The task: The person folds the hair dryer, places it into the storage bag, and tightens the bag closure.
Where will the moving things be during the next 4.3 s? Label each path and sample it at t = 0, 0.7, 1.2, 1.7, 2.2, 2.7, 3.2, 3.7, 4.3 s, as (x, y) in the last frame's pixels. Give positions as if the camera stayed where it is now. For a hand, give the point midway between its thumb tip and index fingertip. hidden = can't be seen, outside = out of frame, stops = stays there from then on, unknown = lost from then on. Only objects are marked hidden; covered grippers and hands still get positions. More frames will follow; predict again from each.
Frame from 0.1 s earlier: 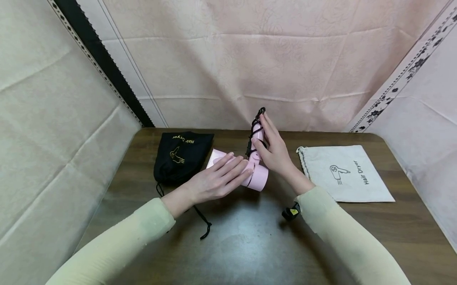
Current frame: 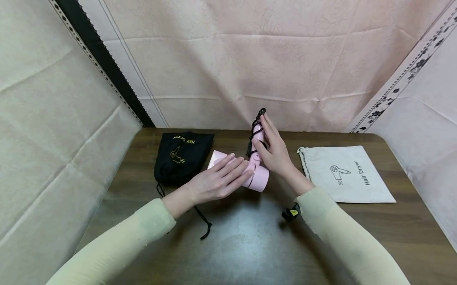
pink folding hair dryer with black cord: (250, 164) (249, 165) (249, 167) (250, 169) (249, 171) (250, 173) stops
left hand: (242, 174) (240, 173) (239, 174) (243, 178) (242, 181) (245, 184) (246, 185) (246, 187) (250, 188)
right hand: (256, 128) (254, 129) (251, 130) (242, 137) (241, 141) stops

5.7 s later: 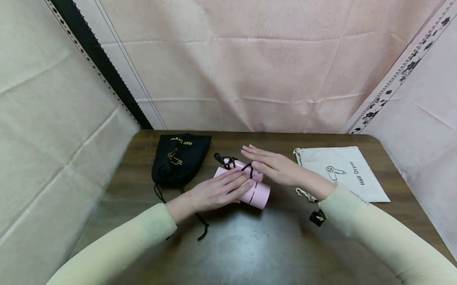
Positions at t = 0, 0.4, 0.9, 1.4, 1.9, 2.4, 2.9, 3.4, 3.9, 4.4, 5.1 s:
pink folding hair dryer with black cord: (244, 182) (243, 180) (240, 179) (234, 179) (229, 179) (228, 180) (226, 180) (227, 177) (228, 173) (231, 172) (232, 171)
left hand: (244, 192) (243, 189) (240, 187) (229, 183) (220, 179) (213, 176) (219, 182) (233, 183) (231, 182) stops
right hand: (246, 159) (259, 161) (269, 164) unknown

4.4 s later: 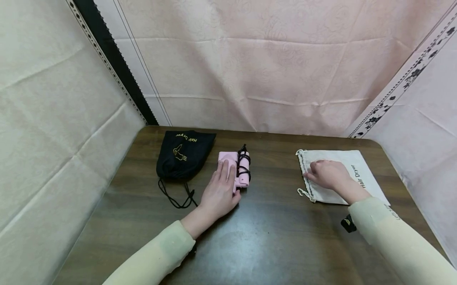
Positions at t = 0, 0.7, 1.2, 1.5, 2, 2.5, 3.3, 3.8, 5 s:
pink folding hair dryer with black cord: (234, 169) (235, 169) (237, 170) (237, 170) (236, 169) (237, 170) (253, 171) (269, 183) (275, 185)
white drawstring storage bag: (341, 177) (341, 177) (341, 177) (341, 177) (341, 176) (336, 175) (310, 161) hidden (287, 163)
left hand: (234, 178) (234, 177) (233, 176) (233, 176) (233, 176) (234, 175) (245, 177) (260, 191) (266, 192)
right hand: (309, 175) (309, 176) (309, 175) (310, 176) (311, 175) (315, 168) (308, 147) unknown

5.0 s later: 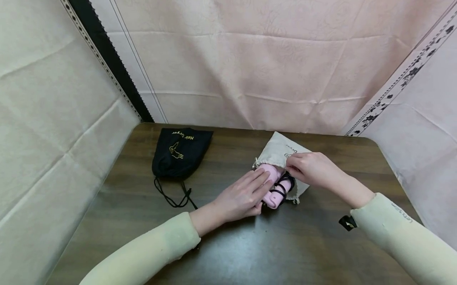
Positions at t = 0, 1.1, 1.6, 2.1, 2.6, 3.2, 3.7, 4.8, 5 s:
pink folding hair dryer with black cord: (273, 184) (274, 184) (272, 184) (267, 183) (267, 183) (270, 178) (272, 177) (264, 175) (264, 175)
left hand: (264, 191) (265, 187) (263, 189) (256, 189) (255, 186) (261, 179) (266, 177) (253, 159) (253, 158)
right hand: (288, 169) (281, 175) (279, 179) (278, 177) (279, 177) (279, 174) (278, 173) (278, 176) (280, 178)

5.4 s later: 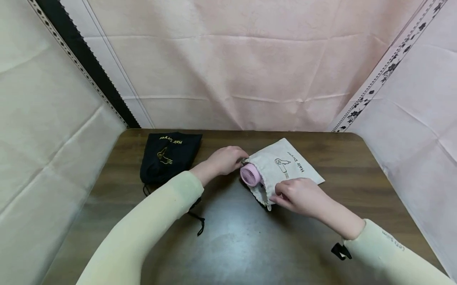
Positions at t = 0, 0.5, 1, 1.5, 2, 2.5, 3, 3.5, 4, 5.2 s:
pink folding hair dryer with black cord: (254, 175) (254, 175) (251, 178) (252, 179) (259, 180) (261, 171) (261, 161) (261, 151) (260, 159) hidden
white drawstring storage bag: (281, 169) (280, 169) (274, 166) (272, 165) (272, 161) (271, 156) (261, 157) (257, 152) (258, 157) (260, 155)
left hand: (244, 162) (242, 163) (234, 167) (232, 171) (231, 166) (220, 160) (211, 152) (221, 137) (193, 155) (200, 165)
right hand: (275, 198) (272, 206) (272, 206) (276, 204) (288, 190) (303, 178) (314, 166) (313, 141) (327, 161) (321, 162)

